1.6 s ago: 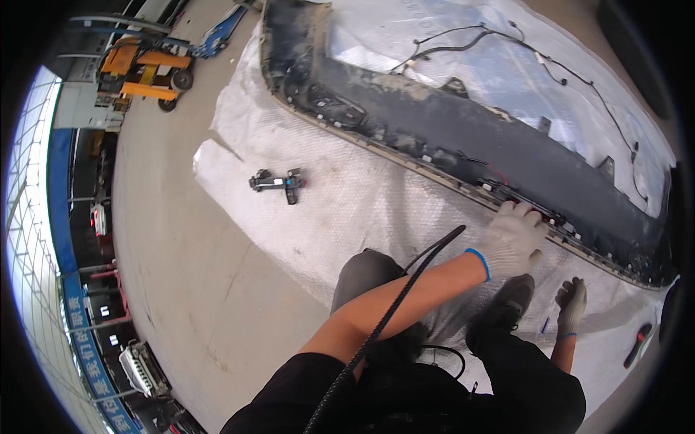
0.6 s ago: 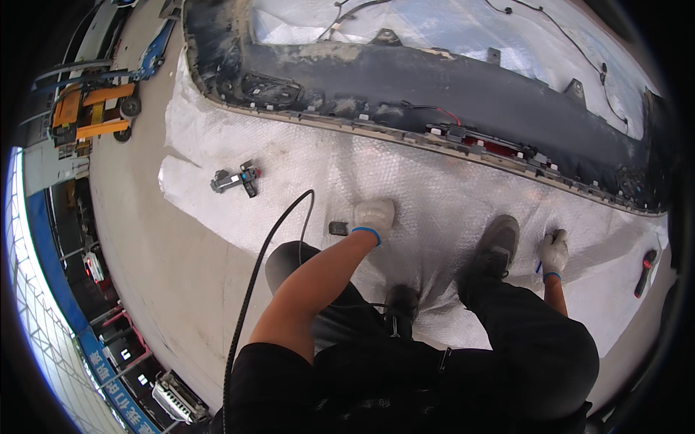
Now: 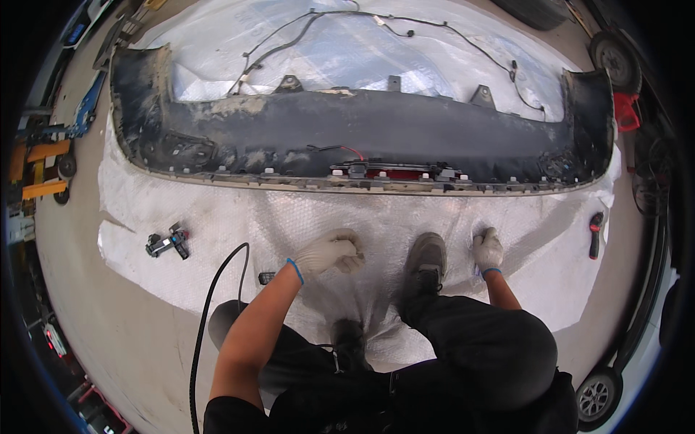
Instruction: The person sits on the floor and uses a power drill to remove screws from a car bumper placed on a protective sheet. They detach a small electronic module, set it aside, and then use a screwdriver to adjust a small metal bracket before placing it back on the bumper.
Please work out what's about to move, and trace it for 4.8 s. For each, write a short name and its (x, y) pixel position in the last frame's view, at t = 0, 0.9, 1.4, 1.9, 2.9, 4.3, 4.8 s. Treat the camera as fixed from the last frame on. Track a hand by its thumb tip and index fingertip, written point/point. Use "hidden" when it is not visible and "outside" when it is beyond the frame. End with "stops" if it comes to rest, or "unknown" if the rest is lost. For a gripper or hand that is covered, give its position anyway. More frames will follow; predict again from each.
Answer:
dark gray car bumper: (375, 136) (391, 151) (404, 146) (402, 138) stops
red and black cordless drill: (595, 233) (595, 233) (595, 233) (595, 233) (598, 235) (576, 212) (556, 153)
small silver screw: hidden hidden hidden hidden hidden (542, 165) (517, 104)
left hand: (350, 250)/(356, 252) (389, 195)/(387, 192) (406, 199)/(402, 196) (411, 163)/(403, 163) (495, 146)/(489, 148) (545, 149)/(544, 160) (426, 129)/(414, 132)
right hand: (478, 235)/(485, 234) (447, 221)/(456, 202) (449, 218)/(457, 200) (566, 274)/(573, 270) (595, 236)/(599, 232) (570, 238)/(562, 205) (561, 166)/(539, 145)

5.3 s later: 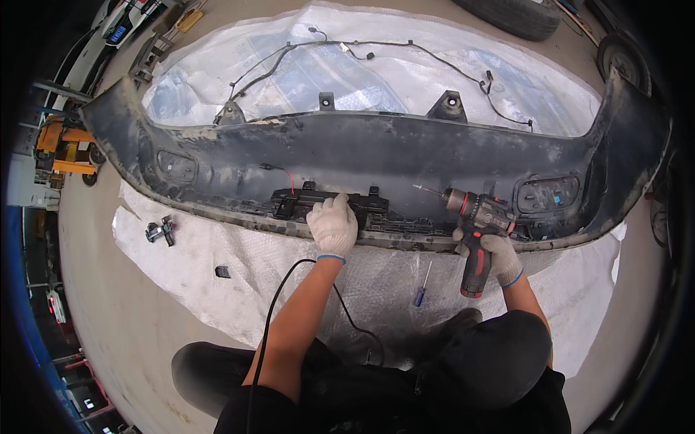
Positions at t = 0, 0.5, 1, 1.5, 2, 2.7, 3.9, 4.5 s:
dark gray car bumper: (331, 168) (342, 179) (354, 181) (351, 179) (349, 185) (353, 180) (353, 182) (356, 177)
red and black cordless drill: (481, 225) (444, 206) (449, 212) (456, 223) (450, 230) (449, 213) (464, 239) (423, 218)
small silver screw: (416, 186) hidden hidden hidden hidden hidden (372, 220) (372, 220)
left hand: (345, 204)/(342, 197) (360, 216)/(356, 197) stops
right hand: (483, 240)/(465, 218) (439, 227)/(439, 223) (441, 228)/(446, 225) (446, 241)/(452, 219) (450, 217)/(436, 196) (390, 229)/(392, 226) (476, 251)/(474, 214) (419, 244)/(424, 237)

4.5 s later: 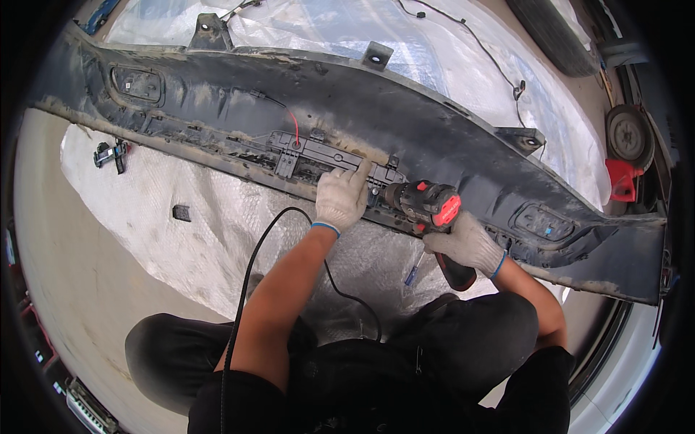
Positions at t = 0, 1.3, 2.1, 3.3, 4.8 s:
red and black cordless drill: (433, 210) (415, 194) (418, 191) (414, 172) (397, 190)
left hand: (362, 186)/(365, 162) (365, 186)/(366, 163) (365, 186)/(367, 162) (340, 166)/(344, 158) (328, 147)/(345, 143)
right hand: (429, 241)/(431, 231) (415, 224)/(435, 225) (418, 221)/(436, 230) (410, 204)/(406, 199) (388, 220)/(386, 199)

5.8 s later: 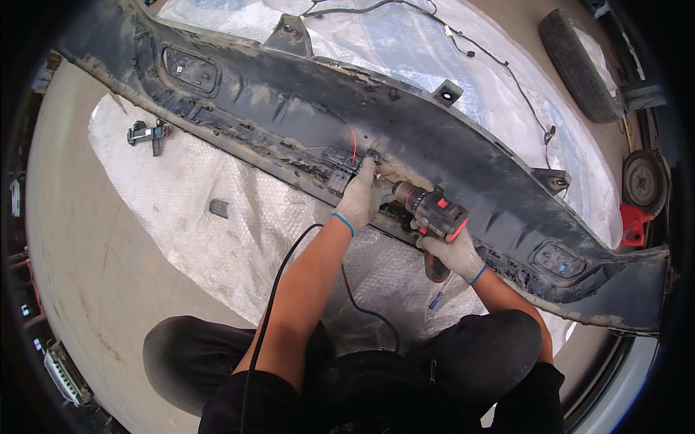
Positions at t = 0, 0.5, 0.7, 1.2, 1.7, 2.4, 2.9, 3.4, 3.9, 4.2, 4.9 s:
dark gray car bumper: (400, 150) (404, 150) (406, 147) (406, 149) (393, 160) stops
red and black cordless drill: (438, 218) (428, 193) (417, 188) (455, 230) (430, 250) stops
small silver screw: (379, 177) (353, 176) hidden hidden hidden hidden hidden hidden hidden hidden hidden
left hand: (370, 159)/(392, 166) (399, 197)/(396, 195) (405, 201)/(402, 197) (410, 201)/(409, 198) (390, 179)/(386, 177) (348, 191)/(338, 191) (344, 187)/(339, 185) (352, 191)/(340, 189) (324, 176)/(320, 170) (334, 177)/(328, 170) (331, 180)/(330, 174)
right hand: (423, 241)/(419, 217) (423, 225)/(418, 211) (415, 220)/(415, 212) (449, 243)/(465, 212) (442, 267)/(453, 230) (442, 260)/(450, 230) stops

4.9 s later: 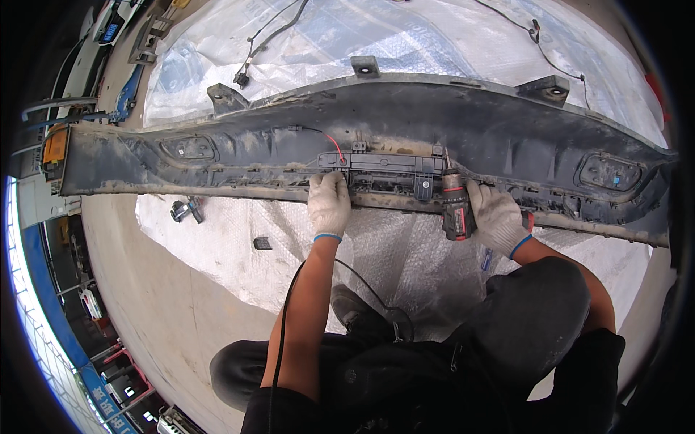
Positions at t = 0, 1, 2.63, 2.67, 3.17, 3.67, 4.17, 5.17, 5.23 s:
dark gray car bumper: (382, 137) (382, 125) (369, 121) (369, 121) (369, 123) (369, 124) (365, 123) (375, 137) (391, 124)
red and black cordless drill: (459, 212) (374, 181) (303, 186) (303, 186) (302, 187) (303, 191) (303, 201) (473, 194) (505, 195)
left hand: (340, 182)/(338, 177) (353, 185)/(333, 176) (356, 181)/(337, 176) (356, 182)/(337, 176) (357, 182)/(336, 175) (356, 182)/(336, 176) (356, 181)/(335, 175) (350, 179)/(332, 173) (348, 180)/(329, 174)
right hand: (477, 218)/(475, 182) (416, 197)/(413, 169) (357, 182)/(381, 168) (357, 182)/(381, 167) (355, 183)/(377, 168) (360, 182)/(377, 172) (354, 189)/(374, 167) (494, 211)/(484, 196) (510, 214)/(500, 195)

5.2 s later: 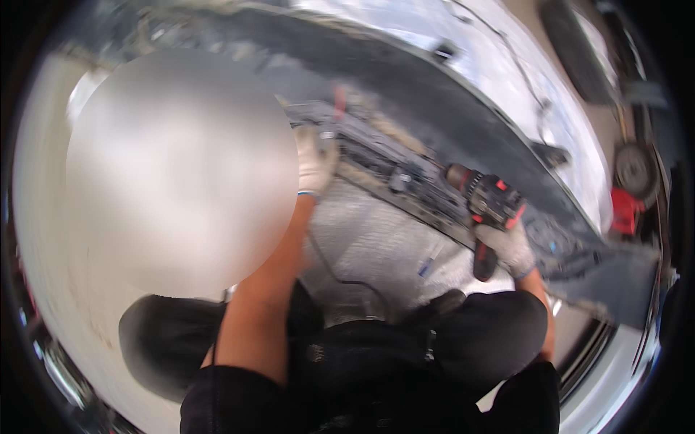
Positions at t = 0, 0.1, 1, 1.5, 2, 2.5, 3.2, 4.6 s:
dark gray car bumper: (386, 114) (405, 111) (383, 121) (383, 123) (391, 124) (396, 122) (396, 105) (447, 118)
red and black cordless drill: (490, 206) (498, 219) (504, 323) (481, 316) stops
left hand: (339, 139)/(320, 125) (336, 139)/(317, 125) (332, 137)/(304, 129) (330, 138)/(303, 129) (330, 139)/(304, 128) (333, 135)/(306, 127) (301, 183)/(286, 167) (312, 34)/(325, 25)
right hand: (480, 228)/(474, 213) (488, 236)/(483, 218) (486, 300)/(487, 294) (477, 237)/(487, 220) (431, 182)/(431, 161) (429, 208)/(448, 177) (447, 229)/(451, 199) (546, 208)/(541, 190)

